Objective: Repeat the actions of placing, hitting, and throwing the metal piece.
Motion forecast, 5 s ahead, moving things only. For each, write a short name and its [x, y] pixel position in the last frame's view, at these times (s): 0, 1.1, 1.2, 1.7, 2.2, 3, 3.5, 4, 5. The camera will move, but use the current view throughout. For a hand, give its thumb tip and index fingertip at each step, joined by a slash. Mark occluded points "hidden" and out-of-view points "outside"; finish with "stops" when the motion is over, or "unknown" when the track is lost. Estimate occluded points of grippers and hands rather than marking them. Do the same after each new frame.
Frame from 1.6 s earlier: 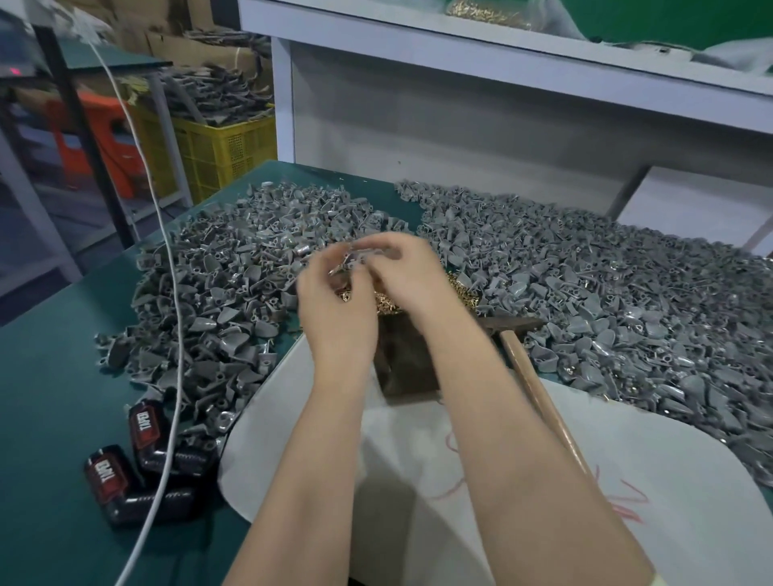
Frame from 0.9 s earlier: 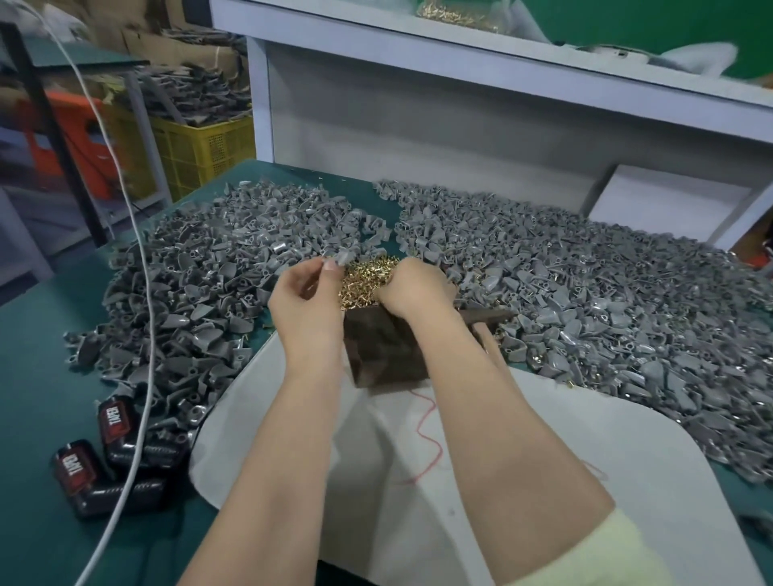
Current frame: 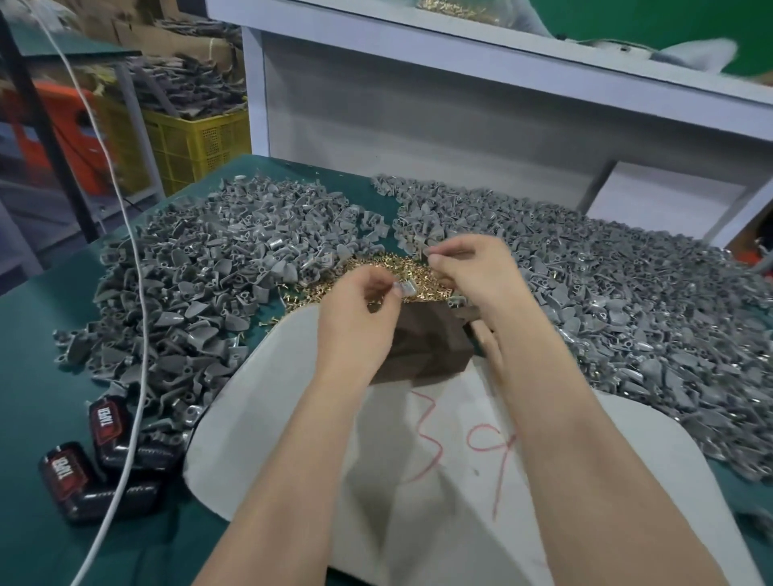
wooden-handled hammer: [487, 342] [487, 342] [487, 342] [487, 342] [487, 342] [508, 333] [495, 336] [513, 303] [523, 386]
small gray metal piece: [407, 289] [407, 316] [407, 316] [415, 321] [414, 321] [421, 323] [414, 322] [423, 320] [473, 262]
tiny brass pin: [425, 253] hidden hidden [417, 316] hidden hidden hidden hidden hidden
left hand: [396, 284]/[400, 280] [401, 309]/[411, 318] [399, 309]/[408, 317] [405, 310]/[411, 316] [404, 310]/[409, 314] [408, 311]/[413, 320] [407, 312]/[410, 319] [408, 310]/[413, 317] [410, 278]/[413, 261]
right hand: [428, 264]/[423, 255] [426, 308]/[420, 305] [428, 307]/[418, 307] [420, 314]/[414, 317] [424, 310]/[418, 314] [500, 348]/[509, 352] [480, 336]/[453, 282] [487, 316]/[469, 255] [464, 257]/[461, 250]

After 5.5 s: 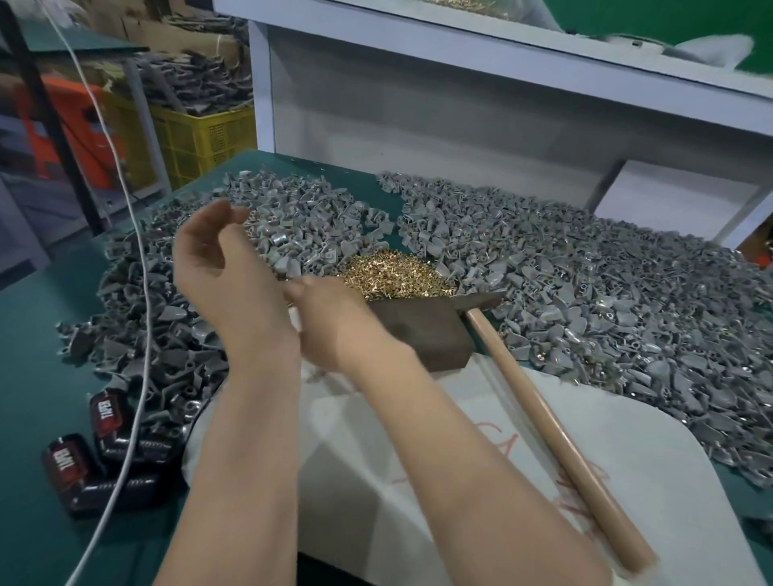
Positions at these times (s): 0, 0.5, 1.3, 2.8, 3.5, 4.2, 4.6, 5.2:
wooden-handled hammer: [531, 396] [531, 396] [531, 396] [531, 396] [531, 396] [531, 396] [531, 396] [501, 319]
small gray metal piece: hidden hidden [407, 281] [359, 250] [413, 314] [411, 315] [410, 315] [420, 317]
tiny brass pin: hidden hidden hidden [372, 243] [414, 308] hidden hidden hidden
left hand: [236, 238]/[230, 207] [238, 234]/[230, 200] [408, 289]/[408, 271] [354, 254]/[351, 253] [407, 308]/[409, 308] [402, 306]/[406, 309] [401, 307]/[406, 307] [407, 307]/[411, 314]
right hand: [284, 325]/[270, 295] [261, 302]/[255, 296] [414, 289]/[404, 290] [374, 251]/[366, 261] [416, 308]/[412, 309] [421, 302]/[417, 309] [424, 303]/[419, 306] [496, 330]/[506, 329]

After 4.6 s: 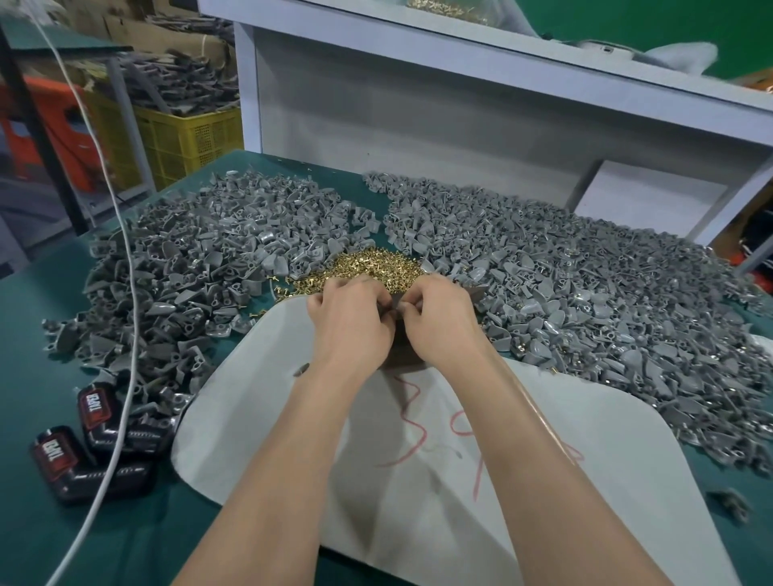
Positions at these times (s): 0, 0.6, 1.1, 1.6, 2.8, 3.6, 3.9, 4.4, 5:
wooden-handled hammer: [528, 398] [477, 310] [451, 308] [450, 264] [482, 352] stops
small gray metal piece: [395, 309] [404, 311] [397, 312] [404, 309] [424, 271] hidden hidden hidden hidden
small gray metal piece: hidden hidden hidden hidden hidden hidden [385, 247] [413, 278] [319, 242]
left hand: [386, 302]/[391, 301] [392, 301]/[395, 308] [389, 302]/[395, 309] [389, 302]/[394, 309] [396, 276]/[402, 264] [281, 266]/[269, 244] [370, 260]/[377, 229] [400, 271]/[409, 265] [309, 248]/[307, 252]
right hand: [408, 297]/[404, 301] [478, 323]/[488, 322] [450, 316]/[432, 273] [453, 289]/[436, 243] [425, 263]/[418, 264] [311, 244]/[311, 259] [388, 240]/[384, 238] [421, 276]/[413, 272] [350, 282]/[367, 278]

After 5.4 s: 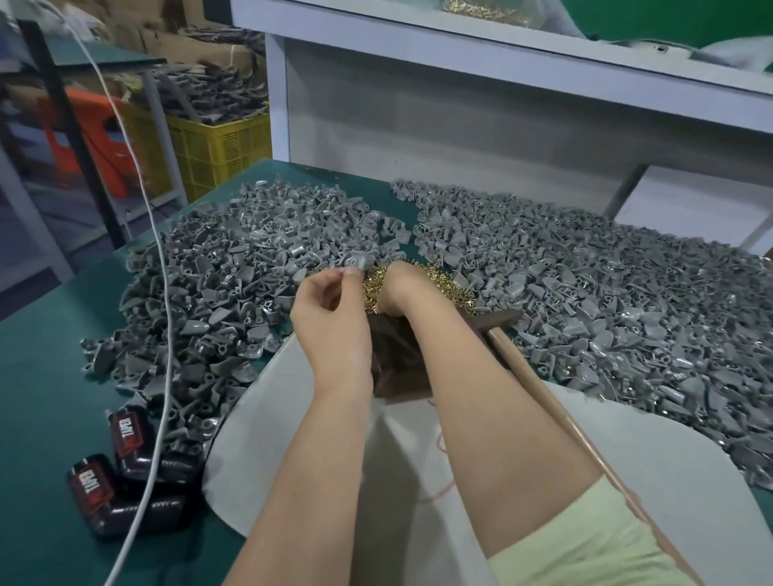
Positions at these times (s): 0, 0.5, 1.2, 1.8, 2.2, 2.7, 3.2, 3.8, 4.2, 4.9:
wooden-handled hammer: [535, 387] [535, 387] [535, 387] [535, 387] [535, 387] [535, 387] [535, 387] [535, 387] [513, 351] [523, 305]
small gray metal piece: [360, 262] [358, 263] [376, 262] [455, 299] [443, 326] [441, 329] [437, 334] [433, 331] [442, 331] [441, 330]
tiny brass pin: hidden hidden hidden [462, 289] [466, 303] [440, 313] [437, 325] hidden hidden hidden
left hand: [353, 268]/[350, 271] [353, 267]/[352, 270] [365, 265]/[364, 270] [443, 300]/[444, 300] [431, 315]/[434, 317] [426, 321]/[426, 321] [427, 319]/[428, 324] stops
right hand: [386, 304]/[392, 296] [380, 304]/[386, 291] [393, 268]/[393, 272] [460, 307]/[452, 318] [481, 313]/[464, 304] [443, 311]/[445, 315] [441, 321]/[441, 329] [439, 316]/[435, 320] [509, 364]/[523, 366] [519, 305]/[505, 261]

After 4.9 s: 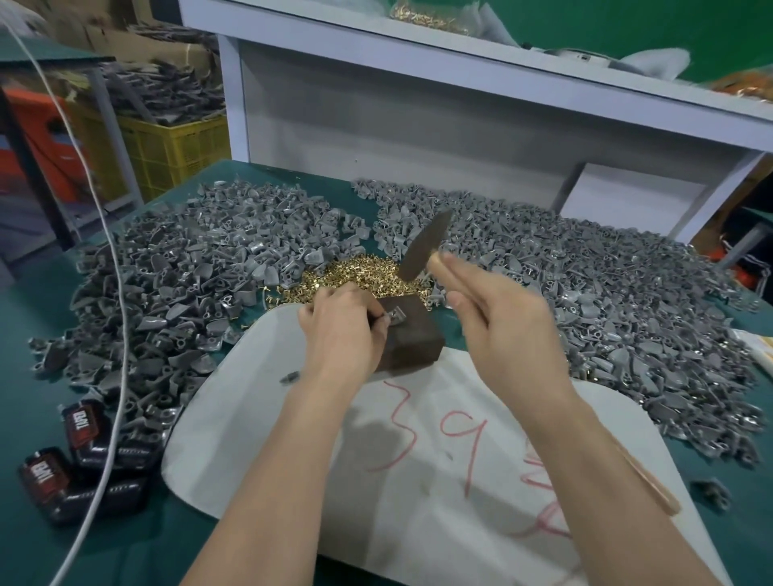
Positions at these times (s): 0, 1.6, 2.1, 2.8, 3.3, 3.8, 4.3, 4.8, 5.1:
wooden-handled hammer: [451, 280] [480, 378] stops
small gray metal piece: [395, 315] [397, 285] hidden hidden hidden hidden hidden hidden hidden
small gray metal piece: hidden hidden hidden [366, 264] [371, 284] [361, 284] [360, 282] [349, 276] [324, 267]
left hand: [383, 307]/[383, 313] [386, 286]/[391, 277] [270, 246]/[259, 216] [359, 263]/[365, 257] [364, 283]/[365, 279] [356, 280]/[357, 276] [353, 281]/[356, 277] [340, 269]/[344, 267] [314, 271]/[320, 265]
right hand: [457, 285]/[444, 247] [401, 284]/[395, 274] unknown

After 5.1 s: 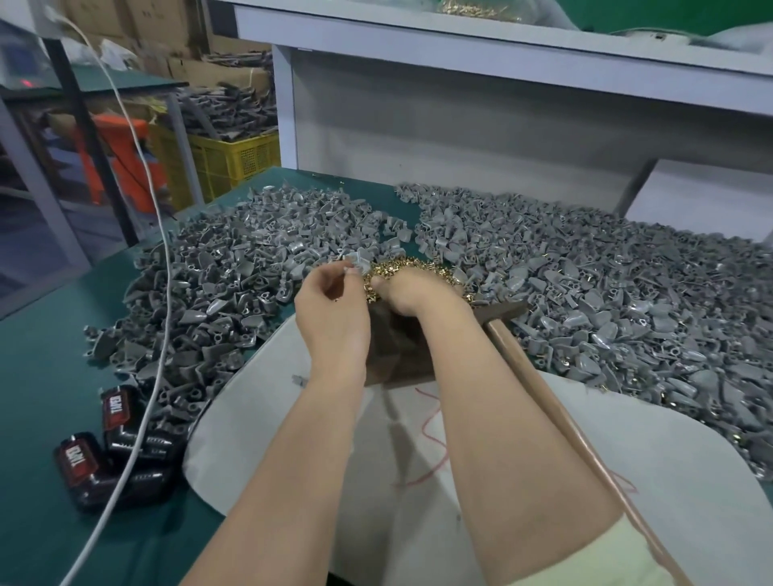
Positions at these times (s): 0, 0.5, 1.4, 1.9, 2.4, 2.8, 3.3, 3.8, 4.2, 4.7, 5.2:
small gray metal piece: [359, 265] [383, 267] [384, 269] [392, 275] [406, 291] [417, 310] [417, 313] [408, 311] stops
tiny brass pin: hidden hidden hidden hidden [434, 289] [444, 280] [438, 278] [410, 302] hidden hidden hidden
left hand: [349, 268]/[355, 263] [372, 267]/[379, 262] [373, 268]/[376, 262] [379, 272]/[386, 268] [398, 281]/[401, 279] [400, 299]/[407, 298] [402, 301]/[409, 301] [400, 298]/[403, 296] [396, 300]/[401, 300] [391, 300]/[399, 306] [394, 297]/[398, 306]
right hand: [376, 277]/[400, 288] [408, 287]/[415, 291] [399, 297]/[408, 291] [413, 277]/[412, 278] [437, 288]/[426, 291] [447, 283]/[441, 281] [443, 286]/[434, 277] [416, 300]/[413, 301] [416, 296]/[414, 302] [416, 300]/[414, 299] [421, 298]/[415, 296]

